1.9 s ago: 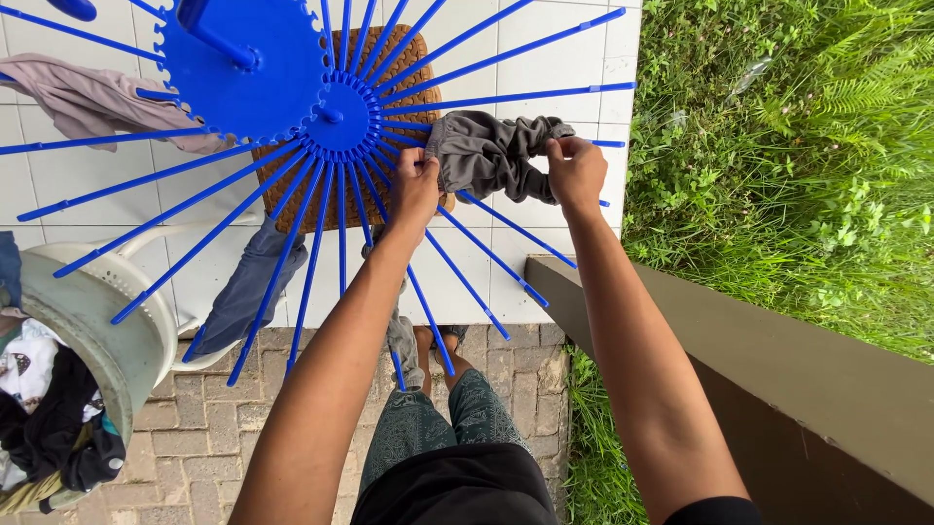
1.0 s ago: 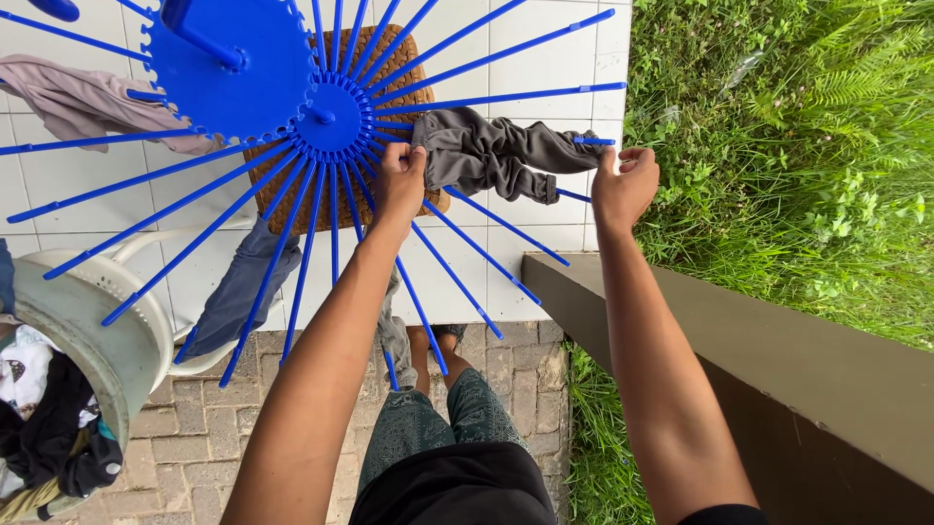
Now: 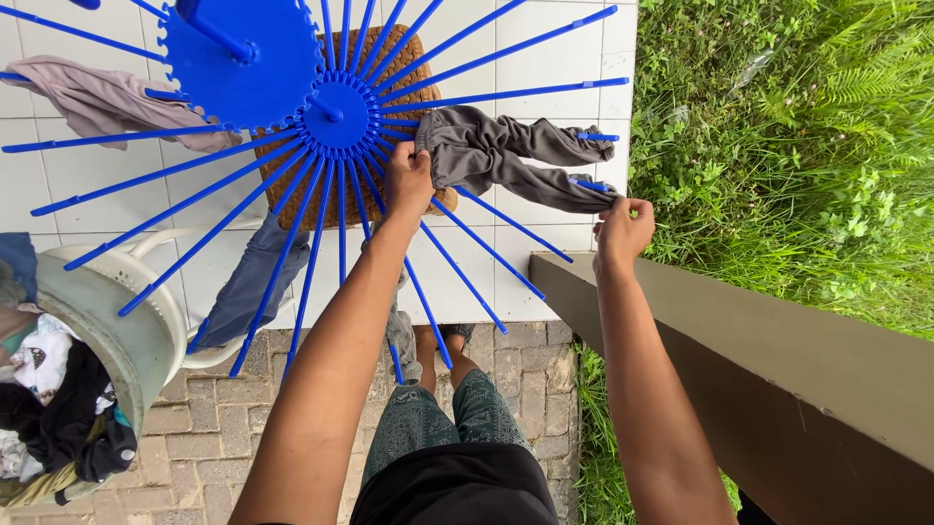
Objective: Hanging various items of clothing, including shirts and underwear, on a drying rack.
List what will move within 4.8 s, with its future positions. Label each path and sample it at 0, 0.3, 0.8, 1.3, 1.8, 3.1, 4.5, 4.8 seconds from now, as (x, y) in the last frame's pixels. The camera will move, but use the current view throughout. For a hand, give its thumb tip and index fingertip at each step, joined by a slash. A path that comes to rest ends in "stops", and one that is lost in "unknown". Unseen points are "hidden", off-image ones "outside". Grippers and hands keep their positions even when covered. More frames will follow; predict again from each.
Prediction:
dark gray small pants: (496, 150) (498, 149) (483, 180) stops
black underwear: (61, 408) (61, 408) (61, 408) (61, 408) (61, 408) outside outside (108, 523)
left hand: (428, 151)/(430, 151) (440, 156)/(418, 133) (424, 242)/(395, 203) (216, 443)/(135, 406) (33, 496)/outside outside outside outside
right hand: (621, 196)/(619, 204) (608, 195)/(628, 187) (487, 218)/(497, 182) (261, 374)/(256, 318) (59, 491)/(24, 466) outside outside outside

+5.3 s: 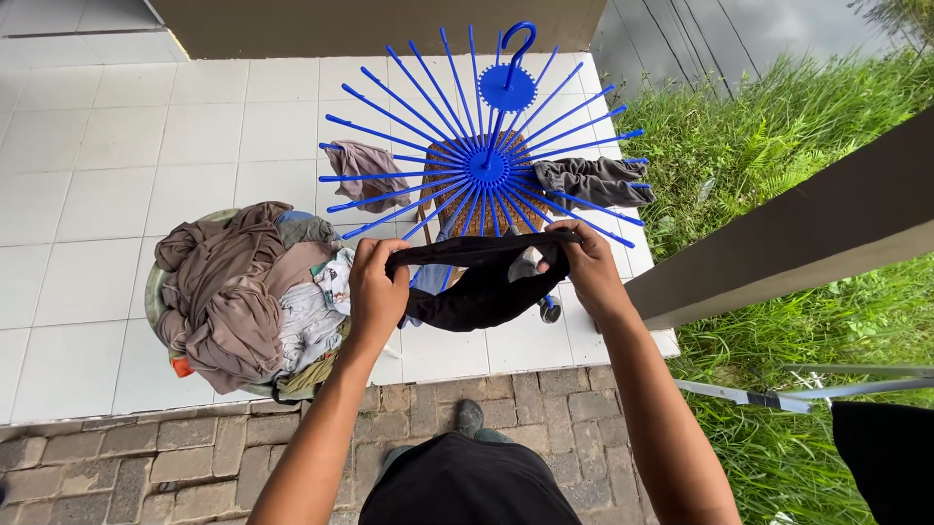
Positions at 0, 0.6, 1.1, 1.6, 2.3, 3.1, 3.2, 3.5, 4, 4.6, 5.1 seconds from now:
black underwear: (479, 280) (498, 280) (483, 295) (457, 275) (461, 266) (485, 269) (485, 265) (471, 269) (478, 282) (460, 271) (437, 278)
left hand: (400, 264)/(404, 247) (481, 274)/(485, 269) (474, 280)/(488, 279) (455, 268)/(443, 223) (440, 272)/(421, 246) (418, 280)/(410, 272) (406, 281)/(400, 265) (408, 267)/(412, 257) (394, 281)/(400, 257) (366, 276)/(377, 259) (329, 275)/(341, 259)
right hand: (561, 235)/(548, 231) (503, 251)/(485, 234) (488, 247)/(478, 235) (491, 231)/(498, 223) (486, 216)/(480, 214) (574, 206)/(566, 198) (579, 211)/(574, 202) (551, 228)/(542, 220) (574, 224)/(569, 220) (556, 237)/(541, 222) (543, 254)/(522, 238)

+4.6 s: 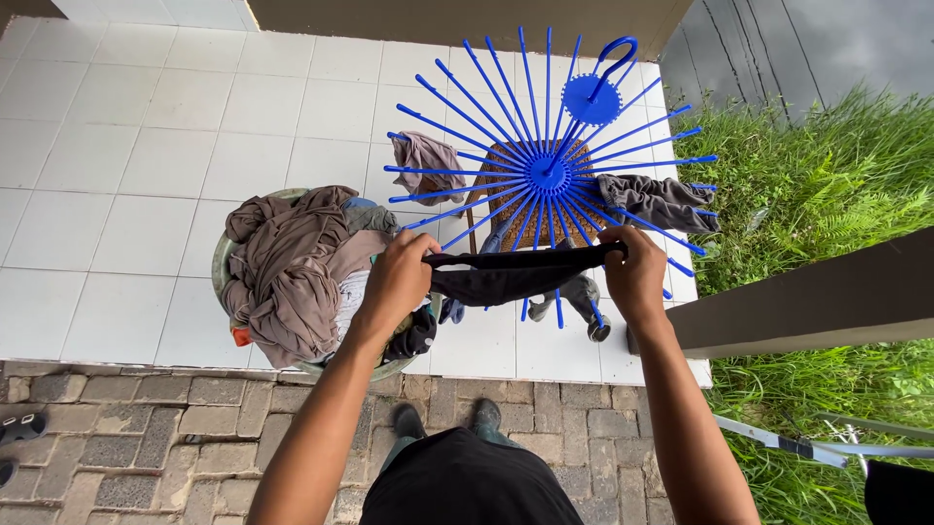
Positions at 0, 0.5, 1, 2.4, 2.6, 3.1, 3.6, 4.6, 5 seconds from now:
black underwear: (514, 273) (484, 275) (489, 293) (452, 194) (434, 170) (359, 138) (380, 164) (452, 175) (461, 172)
left hand: (421, 266)/(434, 250) (379, 259)/(391, 244) (397, 271)/(414, 262) (389, 182)/(396, 167) (370, 160)/(377, 145) (309, 118)/(314, 103) (342, 144)/(348, 134) (420, 186)/(425, 169) (423, 190)/(418, 165)
right hand: (616, 250)/(603, 234) (597, 266)/(577, 246) (593, 257)/(553, 245) (521, 169)/(520, 160) (500, 147)/(500, 140) (420, 140)/(419, 132) (429, 168)/(430, 163) (491, 169)/(494, 157) (430, 186)/(427, 176)

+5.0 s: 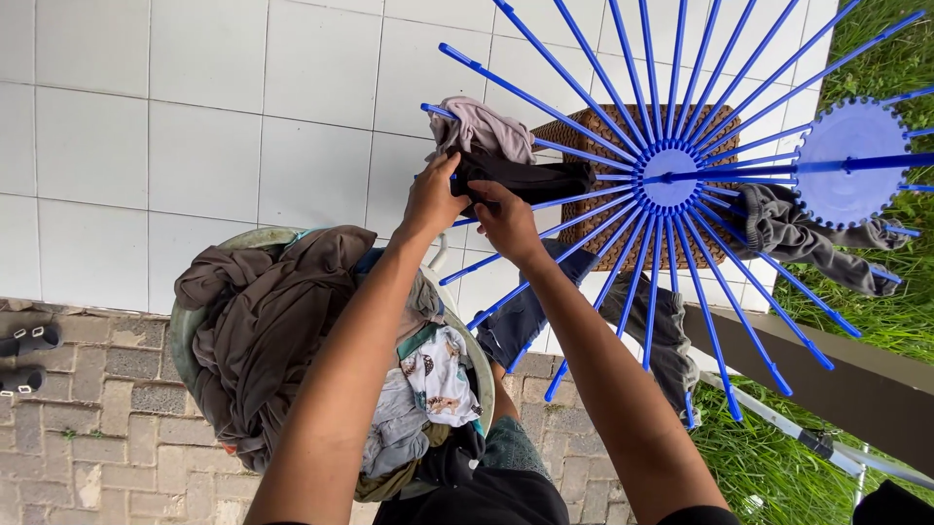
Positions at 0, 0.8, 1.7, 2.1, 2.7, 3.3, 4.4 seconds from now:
black underwear: (525, 179) (417, 137) stops
white patterned underwear: (441, 376) (441, 376) (383, 344) (409, 370) (409, 458) (434, 437) (532, 432)
left hand: (464, 196)/(456, 151) (436, 226)/(412, 178) (366, 423)/(341, 399) (367, 431)/(341, 397) outside outside (474, 487)/(469, 489)
right hand: (477, 206)/(473, 184) (468, 238)/(465, 211) (386, 405)/(382, 383) (408, 394)/(404, 391) (408, 503)/(413, 479) (511, 488)/(491, 469) (591, 500)/(576, 493)

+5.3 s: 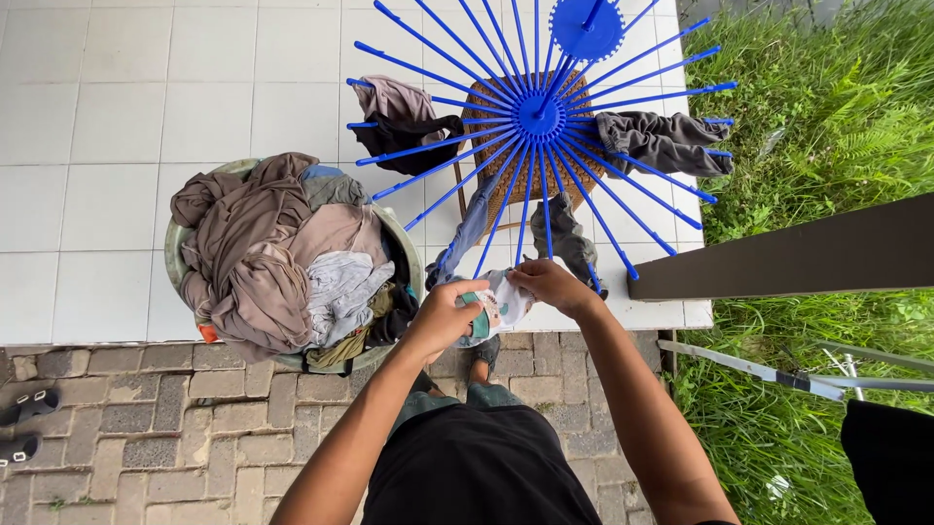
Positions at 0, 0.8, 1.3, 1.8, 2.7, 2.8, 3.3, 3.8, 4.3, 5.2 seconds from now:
white patterned underwear: (490, 305) (509, 238) (511, 219) (514, 214) (508, 236) (511, 230) (489, 246) stops
light gray underwear: (344, 292) (344, 292) (344, 292) (344, 292) (344, 292) (344, 292) (344, 292) (344, 292) (367, 243) (355, 257)
left hand: (482, 305)/(490, 286) (503, 277)/(508, 267) (505, 257)/(505, 246) (505, 250)/(505, 242) (503, 282)/(496, 266) (502, 276)/(491, 258) (452, 257)/(441, 231) (373, 277)/(367, 259) (360, 279)/(356, 262) (311, 265)/(296, 244)
right hand: (512, 272)/(506, 282) (521, 209)/(522, 205) (521, 209)/(522, 198) (519, 229)/(522, 219) (518, 254)/(513, 239) (516, 245)/(513, 230) (461, 242)/(461, 224) (411, 304)/(405, 273) (390, 279)/(390, 258) (371, 243)/(382, 232)

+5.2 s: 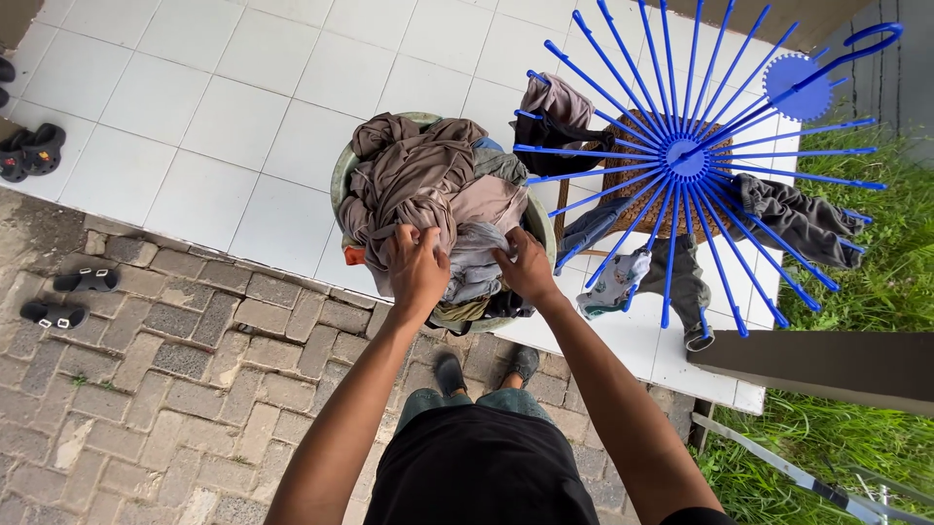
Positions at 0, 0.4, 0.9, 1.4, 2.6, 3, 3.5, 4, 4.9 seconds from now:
light gray underwear: (476, 258) (550, 216) (688, 241) (693, 293) (754, 291) (742, 289) (729, 246) (721, 276) (790, 314)
left hand: (440, 254)/(435, 230) (473, 244)/(464, 214) (560, 234)/(574, 217) (685, 265)/(707, 247) (752, 256)/(771, 215) (703, 236)/(708, 224) (643, 189)/(638, 167) (653, 225)/(648, 205) (654, 238)/(646, 232)
right hand: (494, 250)/(508, 243) (589, 187)/(596, 187) (807, 208)/(813, 214) (684, 277)/(708, 247) (779, 259)/(762, 245) (825, 249)/(803, 251) (852, 242)/(829, 230) (869, 252)/(844, 244) (906, 309)/outside

